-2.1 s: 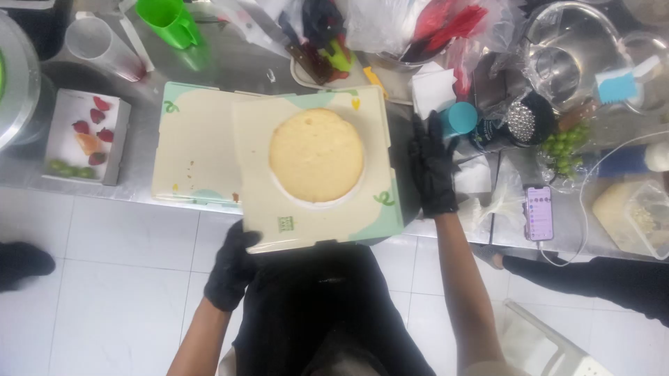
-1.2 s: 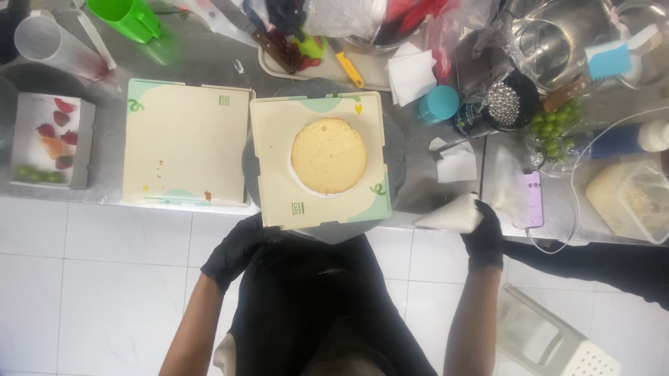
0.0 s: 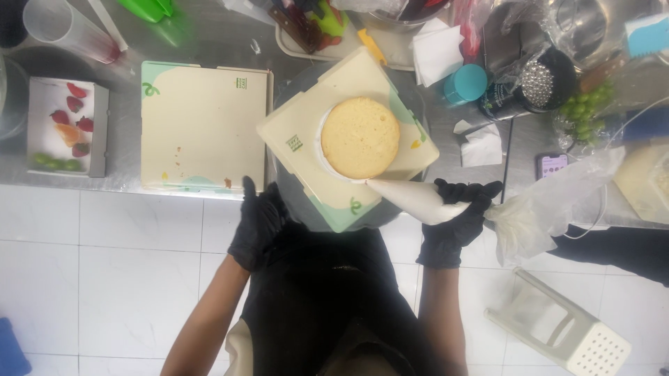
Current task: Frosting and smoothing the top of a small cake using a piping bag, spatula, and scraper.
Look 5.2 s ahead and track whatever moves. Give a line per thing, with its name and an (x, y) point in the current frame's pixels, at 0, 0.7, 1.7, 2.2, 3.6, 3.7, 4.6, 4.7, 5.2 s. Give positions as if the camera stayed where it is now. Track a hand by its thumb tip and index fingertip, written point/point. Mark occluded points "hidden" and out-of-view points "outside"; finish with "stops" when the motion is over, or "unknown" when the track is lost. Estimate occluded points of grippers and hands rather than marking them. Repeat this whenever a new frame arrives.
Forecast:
square cream and mint cake board: (348, 140) (351, 143) (335, 148) (346, 143) (342, 148) (342, 148) (341, 145) (342, 146) (346, 149)
piping bag of white cream: (476, 207) (493, 211) (495, 199) (495, 198) (578, 255) (533, 239) (493, 192) (494, 190) (503, 182)
left hand: (247, 192)/(277, 200) (227, 162)/(269, 157) (220, 161)/(265, 152) (229, 164)/(271, 157) (240, 155)/(283, 159) (249, 163)/(283, 161) (227, 166)/(267, 162) (253, 176)/(289, 181) (238, 171)/(279, 173)
right hand: (488, 193)/(491, 186) (508, 192)/(490, 200) (501, 180)/(506, 166) (510, 177)/(510, 168) (557, 223)/(575, 200) (522, 226)/(538, 205) (500, 183)/(503, 165) (501, 178)/(505, 162) (512, 167)/(518, 149)

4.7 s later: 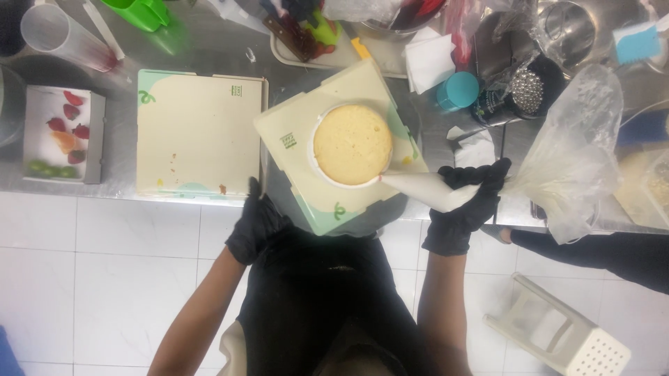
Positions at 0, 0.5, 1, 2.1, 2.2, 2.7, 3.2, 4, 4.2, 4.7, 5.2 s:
piping bag of white cream: (493, 187) (502, 179) (502, 171) (585, 190) (534, 177) (482, 154) (499, 144) (497, 103) (526, 98) (475, 79) (488, 64)
left hand: (253, 177)/(289, 182) (239, 173)/(280, 174) (253, 180)/(283, 181) (232, 164)/(280, 167) (241, 167)/(285, 171) (269, 175)/(299, 177) (269, 181)/(295, 186) (230, 170)/(275, 170) (256, 192)/(283, 204) (257, 183)/(291, 187) (276, 193)/(297, 208)
right hand: (499, 177)/(503, 161) (509, 167)/(515, 149) (510, 159)/(512, 137) (585, 179)/(577, 155) (532, 176)/(522, 151) (437, 143)/(402, 161) (462, 135)/(471, 123) (471, 96)/(473, 85) (502, 90)/(511, 77) (426, 84)/(412, 83) (435, 69)/(412, 82)

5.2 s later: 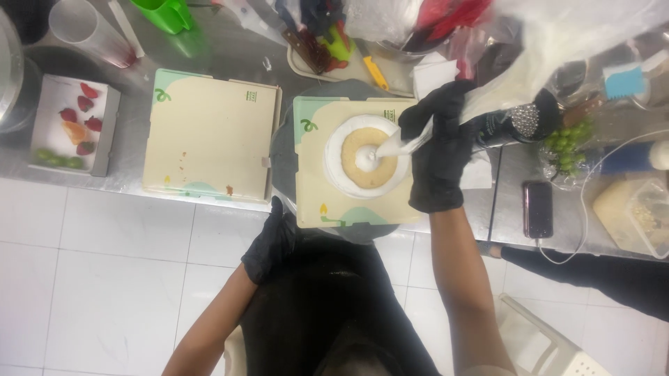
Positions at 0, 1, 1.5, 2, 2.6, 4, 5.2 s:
small round sponge cake: (367, 157) (366, 139) (366, 139) (366, 139) (366, 139) (366, 139) (321, 163)
square cream and mint cake board: (359, 162) (356, 155) (356, 155) (356, 155) (356, 155) (356, 155) (313, 164)
dark grey cake turntable: (352, 162) (355, 153) (355, 153) (355, 153) (355, 153) (355, 153) (312, 169)
piping bag of white cream: (491, 96) (569, 59) (451, 55) (461, 74) stops
long spatula with wooden handle: (606, 92) (606, 92) (606, 92) (606, 92) (625, 86) (586, 84) (392, 196)
blue toothed scraper: (623, 81) (623, 81) (623, 81) (623, 81) (568, 88) (603, 100) (603, 100)
left hand: (276, 203)/(296, 219) (262, 195)/(300, 201) (249, 187)/(285, 190) (284, 257)/(291, 251) (554, 149)/(559, 116) (534, 197)/(517, 172) (215, 189)/(258, 185)
right hand: (445, 97)/(423, 106) (534, 77)/(529, 59) (413, 70)/(417, 74) (571, 110)/(560, 100) (574, 94)/(571, 88) (555, 162)/(550, 139) (422, 240)/(422, 219)

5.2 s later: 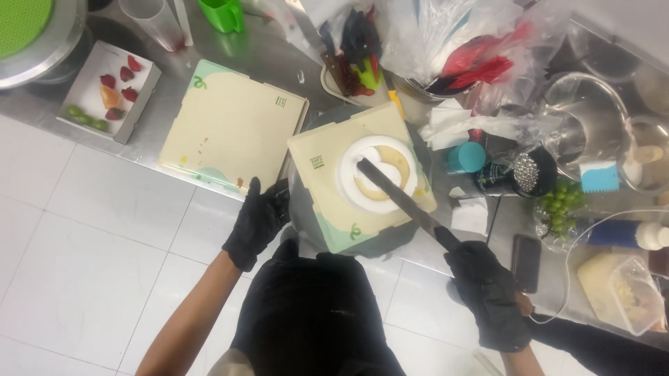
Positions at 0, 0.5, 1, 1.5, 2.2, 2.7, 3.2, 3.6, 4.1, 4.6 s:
square cream and mint cake board: (362, 175) (364, 177) (360, 179) (365, 189) (365, 185) (363, 184) (365, 183) (366, 181) (370, 186) (367, 187)
long spatula with wooden handle: (426, 221) (441, 231) (423, 209) (437, 226) (433, 219) (440, 213) (455, 211) (446, 240) (446, 248) (437, 239)
left hand: (259, 178)/(298, 184) (250, 182)/(292, 186) (249, 190)/(291, 192) (271, 190)/(307, 204) (262, 178)/(294, 196) (268, 191)/(284, 204) (274, 191)/(304, 207) (252, 191)/(282, 202) (249, 180)/(288, 184) (253, 177)/(295, 184)
right hand: (451, 268)/(454, 249) (459, 272)/(469, 251) (459, 278)/(466, 233) (461, 269)/(460, 255) (461, 257)/(462, 246) (462, 257)/(465, 248) (473, 256)/(473, 243) (461, 266)/(466, 257) (473, 271)/(472, 259) (468, 271)/(467, 260)

